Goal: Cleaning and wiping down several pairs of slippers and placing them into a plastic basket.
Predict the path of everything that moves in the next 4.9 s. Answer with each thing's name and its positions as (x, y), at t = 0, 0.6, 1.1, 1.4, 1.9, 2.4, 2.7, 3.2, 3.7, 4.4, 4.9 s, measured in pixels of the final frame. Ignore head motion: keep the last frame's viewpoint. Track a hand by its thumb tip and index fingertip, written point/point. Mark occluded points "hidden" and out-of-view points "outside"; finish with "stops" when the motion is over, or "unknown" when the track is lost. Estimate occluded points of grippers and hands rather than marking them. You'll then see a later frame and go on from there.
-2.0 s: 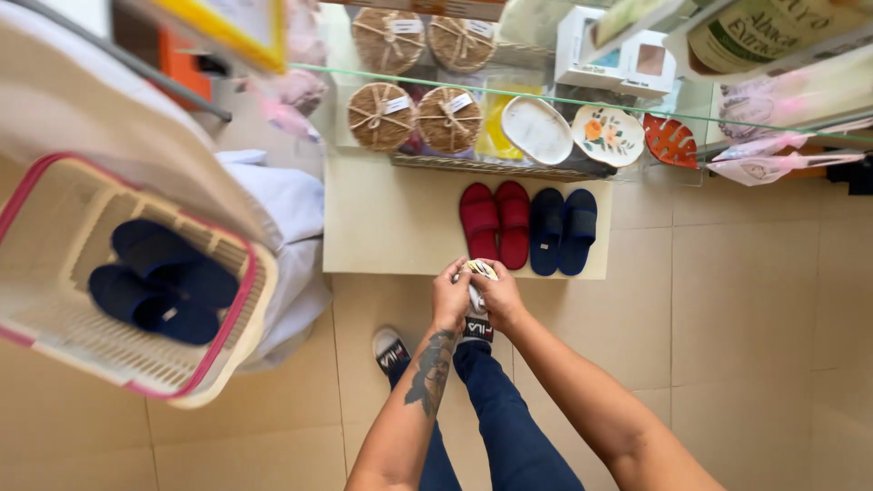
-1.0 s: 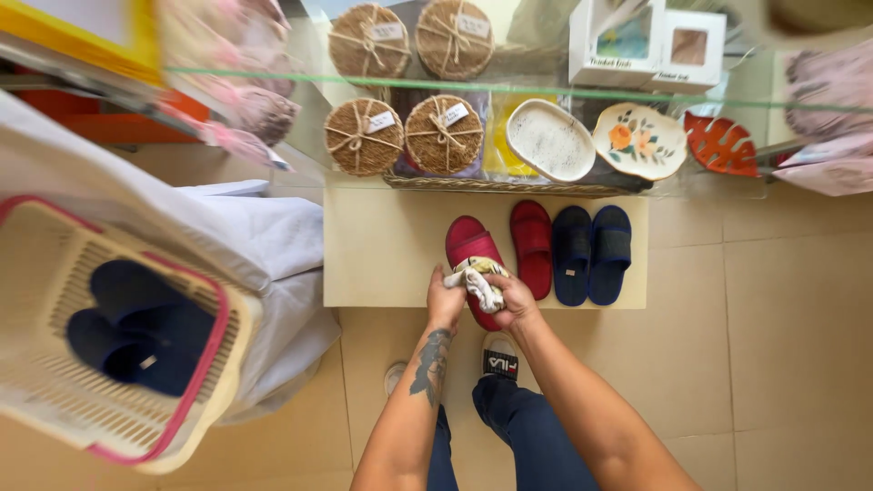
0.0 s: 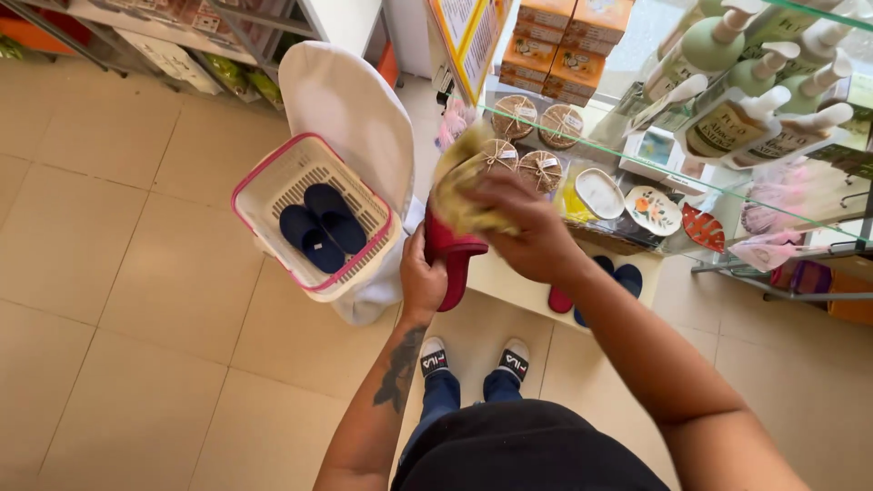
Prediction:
yellow and white cloth: (468, 181) (507, 158) (494, 145) (472, 194) (425, 194) (473, 202) (430, 230) (440, 171) (465, 173) (437, 165) (518, 64)
red slipper: (449, 245) (460, 225) (446, 213) (449, 218) (447, 214) (417, 186) (420, 170) (425, 205) (440, 206) (451, 217) (446, 187)
left hand: (437, 260)/(426, 218) (438, 249)/(423, 213) (430, 241)/(407, 209) (432, 235)/(407, 204) (432, 234)/(405, 198) (410, 213)/(369, 182) (418, 211)/(379, 177) (416, 217)/(409, 203) (431, 228)/(411, 198) (447, 232)/(420, 191) (433, 232)/(406, 188)
right hand: (486, 226)/(484, 194) (523, 166)/(504, 149) (508, 165)/(496, 132) (485, 205)/(466, 183) (450, 202)/(432, 179) (485, 218)/(470, 190) (461, 249)/(441, 227) (465, 201)/(460, 160) (475, 187)/(467, 151) (440, 199)/(441, 158) (522, 104)/(526, 51)

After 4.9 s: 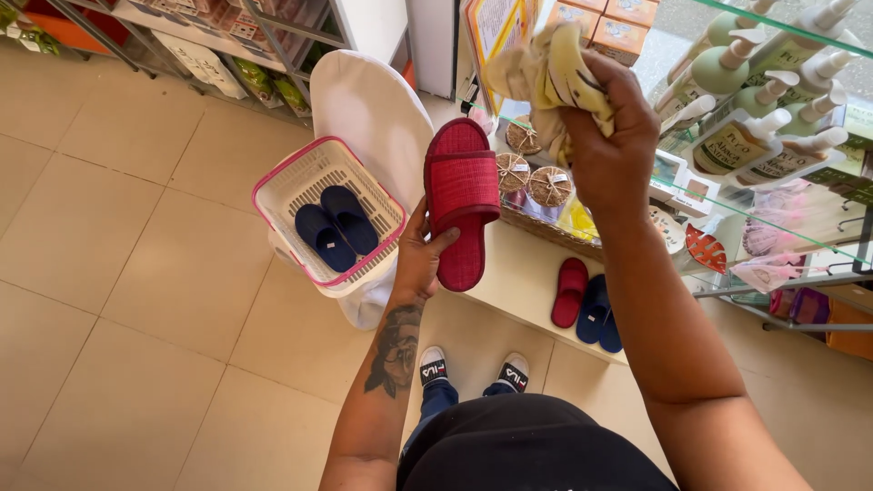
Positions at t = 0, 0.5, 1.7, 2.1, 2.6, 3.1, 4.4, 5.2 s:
yellow and white cloth: (557, 79) (511, 151) (549, 143) (587, 93) (525, 200) (431, 265) (400, 262) (533, 254)
red slipper: (461, 202) (451, 200) (452, 209) (478, 221) (451, 230) (393, 224) (366, 252) (325, 226)
left hand: (457, 236)/(432, 194) (446, 220)/(419, 194) (444, 230)/(452, 223) (464, 239)/(456, 216) (442, 242)/(421, 222) (393, 251)/(374, 236) (372, 280)/(358, 278) (519, 255)/(523, 248)
right hand: (557, 115)/(565, 67) (507, 182)/(517, 139) (550, 179)/(562, 137) (594, 139)/(608, 87) (535, 204)/(523, 180) (416, 271)/(422, 262) (398, 266)/(399, 259) (525, 253)/(531, 241)

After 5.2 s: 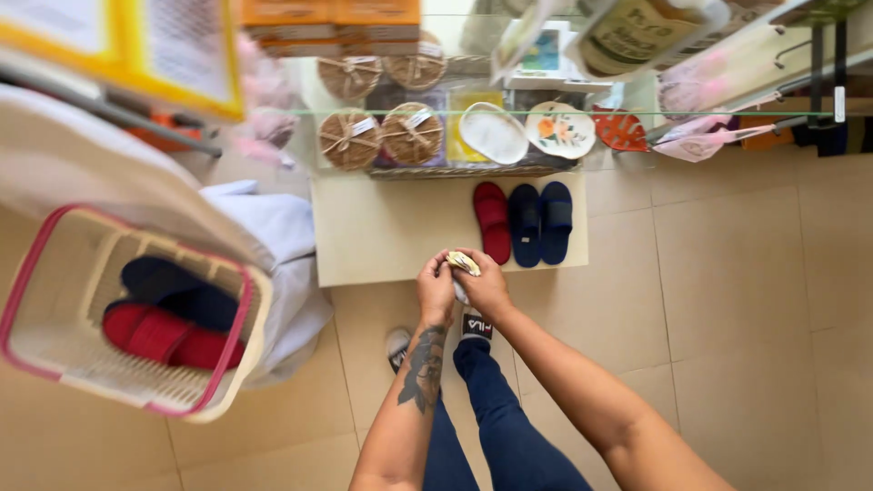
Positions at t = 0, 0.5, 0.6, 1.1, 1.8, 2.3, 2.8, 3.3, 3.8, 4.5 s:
yellow and white cloth: (462, 266) (487, 241) (485, 245) (478, 267) outside outside outside outside outside hidden
red slipper: (491, 221) (491, 221) (491, 221) (476, 247) (391, 334) (381, 407) (366, 405) (339, 397) (356, 388) (371, 395)
left hand: (444, 270)/(445, 256) (476, 239)/(477, 227) (474, 239)/(475, 228) (467, 290)/(447, 262) (393, 415)/(352, 366) outside/(315, 450) outside/(292, 461) outside/(265, 462) outside/(269, 438) outside/(283, 472)
right hand: (451, 277)/(453, 253) (483, 238)/(494, 223) (480, 238)/(490, 224) (479, 259)/(479, 252) outside/(453, 478) outside outside outside outside unknown

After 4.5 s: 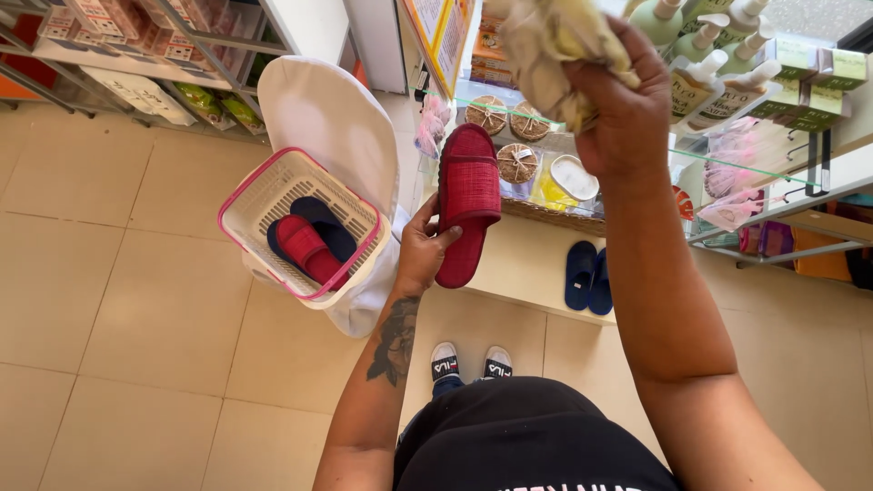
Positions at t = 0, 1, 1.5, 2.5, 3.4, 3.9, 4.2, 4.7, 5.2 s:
yellow and white cloth: (562, 55) (518, 119) (602, 76) (490, 115) (560, 99) (476, 259) (415, 257) (374, 263) (373, 266)
red slipper: (467, 205) (431, 184) (444, 188) (479, 219) (452, 216) (415, 232) (368, 241) (327, 227) (339, 228)
left hand: (458, 234)/(443, 191) (436, 209)/(405, 179) (433, 212)/(419, 183) (459, 241)/(444, 192) (450, 223)/(473, 208) (416, 241)/(397, 230) (392, 266)/(368, 248) (368, 263)/(347, 252) (367, 262)/(352, 258)
right hand: (573, 75)/(589, 27) (509, 180)/(513, 130) (595, 128)/(617, 74) (529, 132)/(516, 88) (559, 149)/(570, 106) (453, 261)/(453, 238) (401, 263)/(402, 243) (377, 270)/(370, 254) (371, 275)/(365, 260)

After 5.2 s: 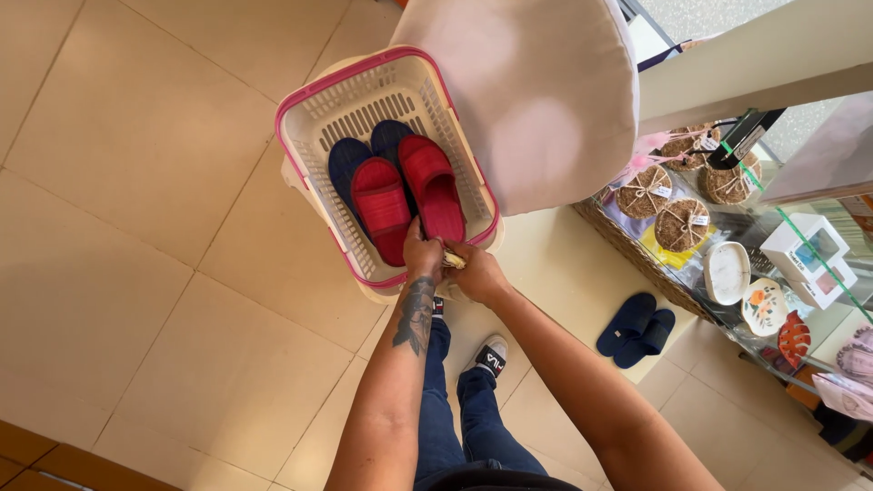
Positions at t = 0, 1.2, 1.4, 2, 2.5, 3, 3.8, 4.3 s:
yellow and white cloth: (453, 261) (592, 330) (635, 364) (684, 360) (639, 324) (671, 359) outside outside
red slipper: (432, 188) (409, 145) stops
navy slipper with sticker: (625, 323) (625, 323) (625, 323) (625, 323) (625, 323) (655, 320) (822, 470) outside
left hand: (438, 236)/(418, 215) (587, 312)/(581, 303) (632, 344)/(624, 334) (684, 355)/(682, 342) (652, 329)/(652, 317) (640, 363)/(636, 327) outside outside
right hand: (446, 274)/(443, 244) (589, 339)/(599, 312) (630, 369)/(643, 344) (674, 362)/(688, 347) (638, 323)/(653, 312) (680, 360)/(688, 345) outside outside

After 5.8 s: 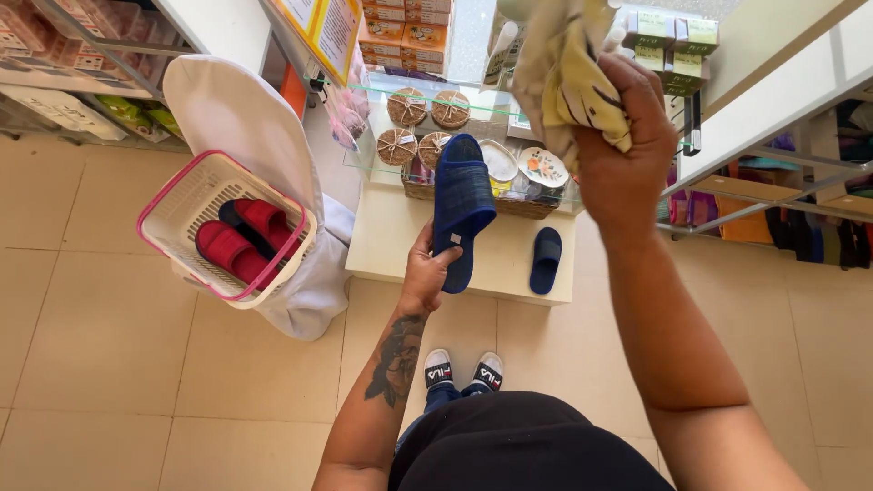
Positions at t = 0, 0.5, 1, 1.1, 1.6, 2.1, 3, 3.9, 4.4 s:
yellow and white cloth: (573, 75) (490, 115) (506, 170) (456, 234) (505, 179) (481, 231) (316, 271) (282, 287) (310, 267)
navy slipper with sticker: (461, 211) (438, 200) (433, 188) (429, 185) (463, 205) (433, 192) (277, 263) (266, 284) (248, 277)
left hand: (459, 251)/(442, 215) (433, 224)/(427, 200) (393, 206)/(432, 197) (399, 206)/(431, 196) (452, 229)/(448, 215) (438, 221)/(434, 208) (302, 282)/(287, 278) (285, 307)/(271, 317) (305, 271)/(310, 286)
right hand: (560, 126)/(581, 70) (497, 174)/(498, 127) (506, 203)/(500, 166) (499, 244)/(475, 220) (541, 191)/(517, 155) (484, 243)/(487, 206) (315, 283)/(317, 261) (289, 298)/(283, 280) (316, 279)/(314, 260)

